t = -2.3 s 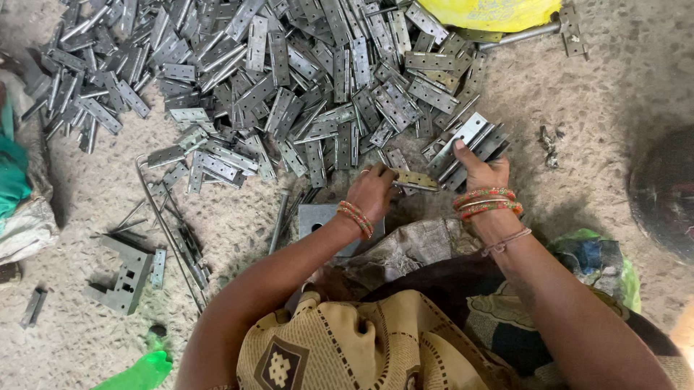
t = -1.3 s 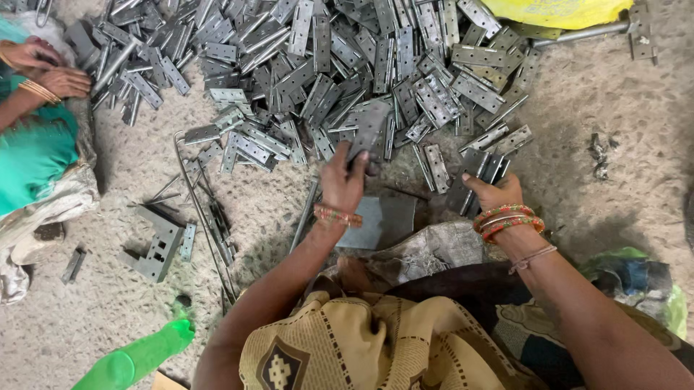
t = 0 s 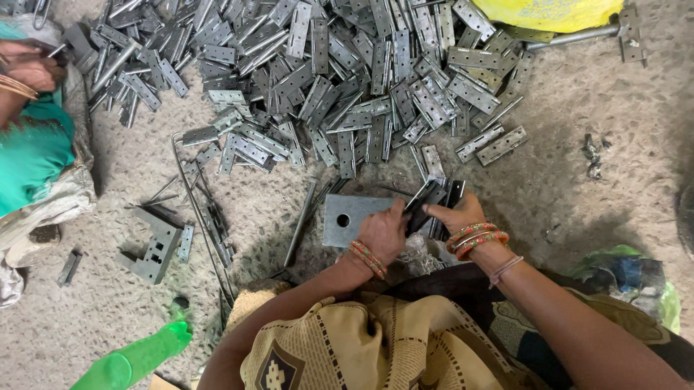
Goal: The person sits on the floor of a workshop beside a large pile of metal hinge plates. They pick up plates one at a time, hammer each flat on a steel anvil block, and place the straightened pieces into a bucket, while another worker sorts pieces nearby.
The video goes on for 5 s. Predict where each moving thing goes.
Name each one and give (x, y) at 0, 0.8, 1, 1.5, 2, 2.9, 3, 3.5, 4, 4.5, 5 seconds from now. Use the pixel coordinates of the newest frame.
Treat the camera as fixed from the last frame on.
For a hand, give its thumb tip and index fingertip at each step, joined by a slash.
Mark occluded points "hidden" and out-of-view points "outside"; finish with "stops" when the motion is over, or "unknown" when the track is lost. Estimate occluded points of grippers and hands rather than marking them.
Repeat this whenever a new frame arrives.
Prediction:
stack of steel hinges: (445, 206) (459, 189) (458, 187) (454, 191) (447, 192) (447, 195) (444, 198) (437, 205) (430, 211) (441, 196) (448, 200)
dark steel hinge: (346, 155) (346, 155) (346, 155) (340, 152) (317, 156) (372, 192) (393, 188) (413, 215) (414, 215) (411, 184) hidden
left hand: (405, 218)/(398, 204) (434, 227)/(428, 210) (366, 178)/(355, 171) (351, 170)/(326, 155) (324, 176)/(317, 171) (373, 211)/(357, 192) (390, 209)/(375, 188) (410, 214)/(401, 214) (406, 217)/(400, 211) (413, 206)/(401, 206) (338, 169)/(328, 170)
right hand: (428, 207)/(432, 201) (447, 184)/(456, 180) (446, 183)/(448, 180) (442, 189)/(446, 184) (436, 193)/(441, 185) (434, 193)/(439, 185) (430, 192)/(439, 188) (423, 200)/(433, 196) (426, 214)/(432, 201) (439, 189)/(440, 190) (436, 190)/(442, 188)

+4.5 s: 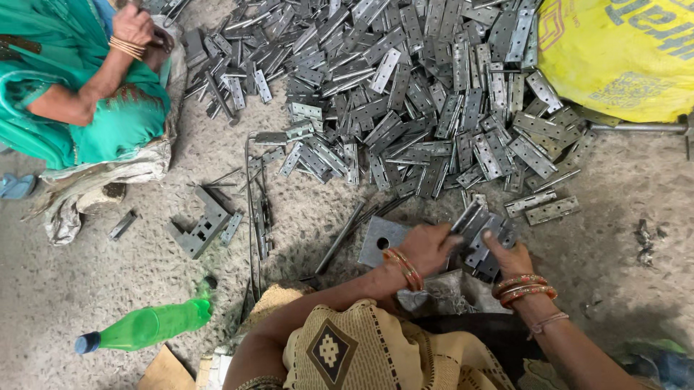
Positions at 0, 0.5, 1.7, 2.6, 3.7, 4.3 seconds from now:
stack of steel hinges: (488, 241) (497, 244) (484, 249) (427, 264) (417, 251) (419, 252)
steel-handled hammer: (339, 236) (339, 236) (339, 236) (339, 236) (341, 234) (355, 214)
folded steel hinge: (380, 173) (379, 173) (378, 190) (415, 258) hidden hidden
left hand: (463, 241)/(449, 239) (394, 194)/(384, 192) (371, 200)/(367, 198) (411, 284)/(395, 250) (316, 272)/(311, 260) (342, 239)/(338, 240)
right hand: (489, 232)/(487, 235) (488, 232)/(493, 231) (474, 238)/(476, 237) (425, 252)/(427, 249) (401, 256)/(410, 243) (403, 258)/(413, 243)

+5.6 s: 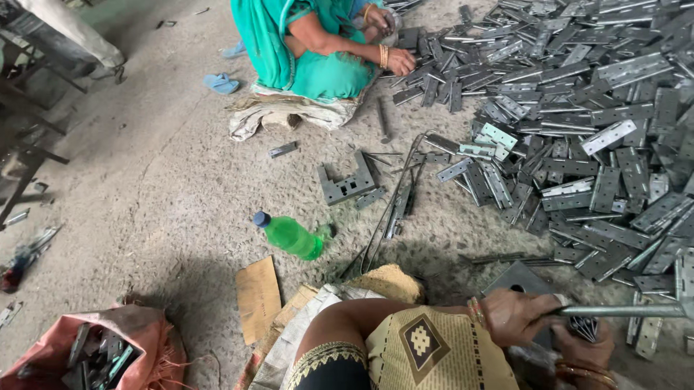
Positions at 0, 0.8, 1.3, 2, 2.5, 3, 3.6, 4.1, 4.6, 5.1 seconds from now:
stack of steel hinges: (583, 326) (579, 318) (625, 344) hidden hidden hidden hidden hidden hidden hidden
steel-handled hammer: (623, 311) (482, 241) (488, 267) stops
shiny steel hinge: (647, 336) (647, 336) (647, 336) (647, 336) (647, 336) (647, 336) (640, 336) (598, 295) (594, 272) (580, 265)
left hand: (551, 326)/(552, 311) (455, 257)/(451, 248) (523, 318)/(520, 305) (549, 380)/(550, 372) (551, 384)/(554, 375) (605, 293)/(627, 300) (642, 306)/(677, 315) (598, 281)/(623, 276) (607, 275)/(619, 256) (617, 215)/(602, 212)
right hand: (553, 315)/(566, 314) (558, 318)/(585, 312) (650, 330)/(624, 348) unknown

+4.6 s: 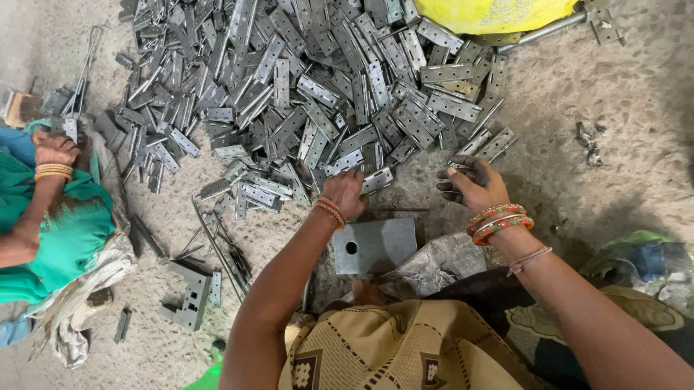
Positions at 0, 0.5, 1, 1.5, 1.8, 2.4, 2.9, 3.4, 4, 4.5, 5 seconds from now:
steel-handled hammer: (307, 295) (307, 295) (307, 295) (307, 295) (307, 295) (299, 251) (302, 254) (256, 180) (311, 219) (353, 235) (325, 210)
folded steel hinge: (319, 179) (308, 172) (417, 206) (411, 210) (415, 213) (408, 211) (353, 223) (356, 229) (356, 230) (367, 246) (354, 248)
left hand: (365, 198)/(358, 178) (316, 168)/(311, 170) (401, 226)/(402, 221) (396, 237)/(386, 226) (396, 242)/(390, 227) (313, 270)/(306, 261) (291, 286)/(283, 277) (247, 244)/(243, 239) (295, 250)/(291, 249) (326, 273)/(319, 270) (295, 271)/(290, 272)
right hand: (453, 169)/(454, 161) (448, 177)/(447, 168) (413, 210)/(417, 207) (409, 221)/(407, 209) (411, 220)/(410, 212) (396, 225)/(410, 208) (346, 237)/(339, 211) (354, 233)/(352, 219) (357, 234)/(351, 222) (364, 252)/(372, 243) (358, 259)/(357, 225)

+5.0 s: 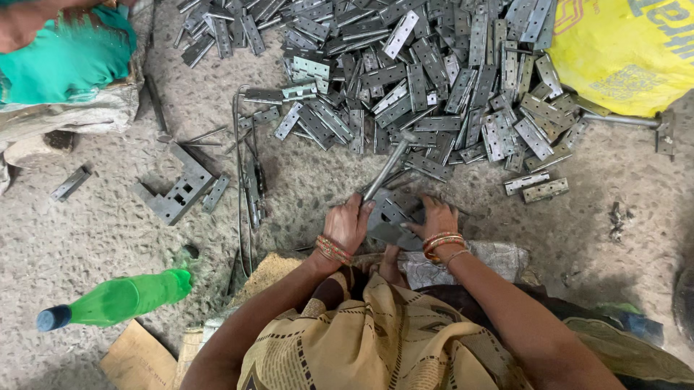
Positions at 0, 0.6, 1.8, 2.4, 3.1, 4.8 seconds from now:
steel-handled hammer: (387, 168) (387, 204) (309, 209) stops
folded steel hinge: (401, 214) (434, 215) hidden hidden hidden hidden
shiny steel hinge: (427, 167) (427, 167) (427, 167) (420, 170) (409, 197) hidden
left hand: (370, 203)/(360, 203) (361, 233)/(354, 228) (401, 187)/(405, 178) (421, 174)/(429, 157) (414, 213)/(408, 200) unknown
right hand: (406, 225)/(421, 194) (427, 227)/(461, 225) outside (552, 193)/(551, 187) (499, 216)/(499, 208) unknown

